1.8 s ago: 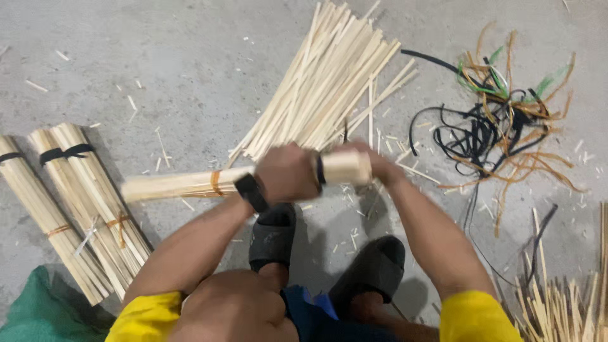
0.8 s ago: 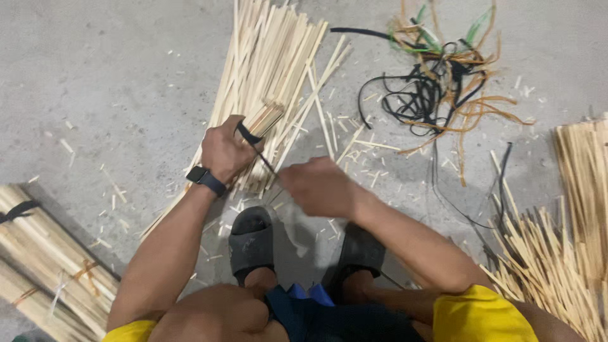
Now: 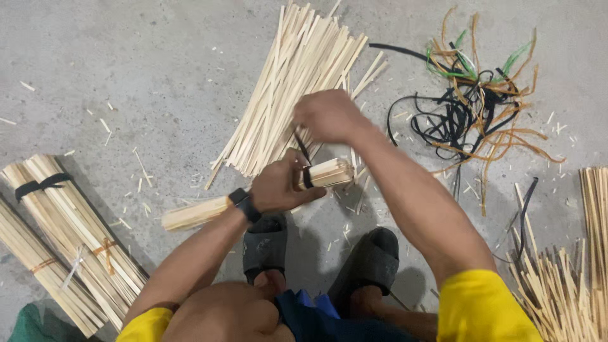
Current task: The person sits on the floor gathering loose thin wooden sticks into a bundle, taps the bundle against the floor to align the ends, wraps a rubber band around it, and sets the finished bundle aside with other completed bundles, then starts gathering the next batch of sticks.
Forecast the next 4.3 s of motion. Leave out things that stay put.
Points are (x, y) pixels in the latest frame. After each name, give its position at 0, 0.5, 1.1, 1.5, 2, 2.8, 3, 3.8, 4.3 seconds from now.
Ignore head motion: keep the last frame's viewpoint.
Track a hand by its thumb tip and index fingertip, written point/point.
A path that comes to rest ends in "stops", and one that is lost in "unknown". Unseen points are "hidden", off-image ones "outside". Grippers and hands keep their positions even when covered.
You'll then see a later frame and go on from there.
tied bundle of wooden sticks: (258, 197) (250, 171) (240, 158) (250, 161) (268, 213) (263, 200) (263, 195) (275, 169) (268, 157)
black rubber band: (305, 166) (296, 145) (283, 144) (280, 151) (280, 207) (279, 179) (278, 174) (296, 157) (287, 148)
left hand: (317, 194)/(303, 170) (304, 148)/(288, 120) (283, 127)/(269, 105) (290, 140)/(272, 111) (279, 211)/(272, 192) (279, 177)/(277, 164) (272, 176)/(279, 153) (287, 150)/(291, 138) (281, 148)/(289, 135)
right hand: (302, 124)/(311, 129) (319, 165)/(317, 161) (335, 217)/(347, 224) (330, 225)/(345, 231) (316, 176)/(317, 175) (304, 186)/(290, 185) (303, 195)/(300, 188) (305, 175)/(315, 169) (296, 154)/(301, 158)

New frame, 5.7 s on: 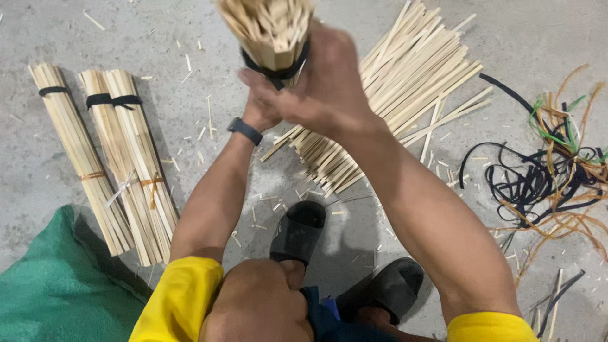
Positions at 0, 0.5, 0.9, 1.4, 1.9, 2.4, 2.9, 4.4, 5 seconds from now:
tied bundle of wooden sticks: (275, 66) (287, 50) (304, 48) (290, 63) (118, 98) (123, 149) (136, 153) (160, 160) (160, 160)
black rubber band: (275, 70) (288, 48) hidden hidden hidden (105, 94) (107, 74) (144, 90) (144, 90)
bunch of loose wooden sticks: (394, 95) (394, 95) (394, 95) (394, 95) (394, 95) (394, 95) (394, 95) (410, 131) (400, 135)
left hand: (305, 88)/(295, 57) (305, 88)/(298, 68) (314, 128)/(312, 105) (317, 82)/(316, 84) (161, 144)/(137, 135) (171, 199)/(143, 196) (181, 189)/(171, 184) (385, 176)/(380, 162) (366, 167)/(364, 161)
right hand: (236, 72)/(258, 20) (249, 66)/(262, 39) unknown

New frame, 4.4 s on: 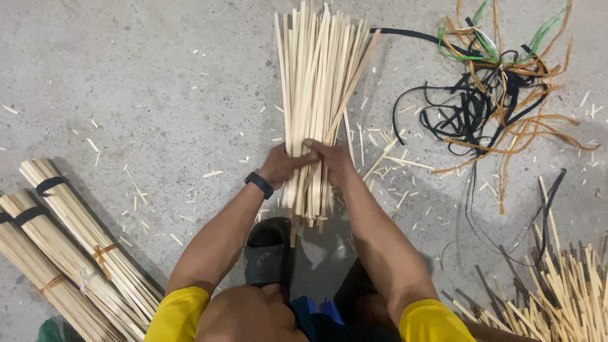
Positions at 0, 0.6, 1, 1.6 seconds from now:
bunch of loose wooden sticks: (315, 109) (310, 118) (343, 116) (371, 110)
bunch of loose wooden sticks: hidden hidden (258, 106) (235, 98)
left hand: (316, 161)/(311, 148) (297, 159)/(297, 153) (272, 147)/(273, 144) (256, 153)/(235, 141)
right hand: (309, 142)/(312, 141) (309, 143)/(315, 139) (323, 147)/(326, 140) (349, 145)/(369, 134)

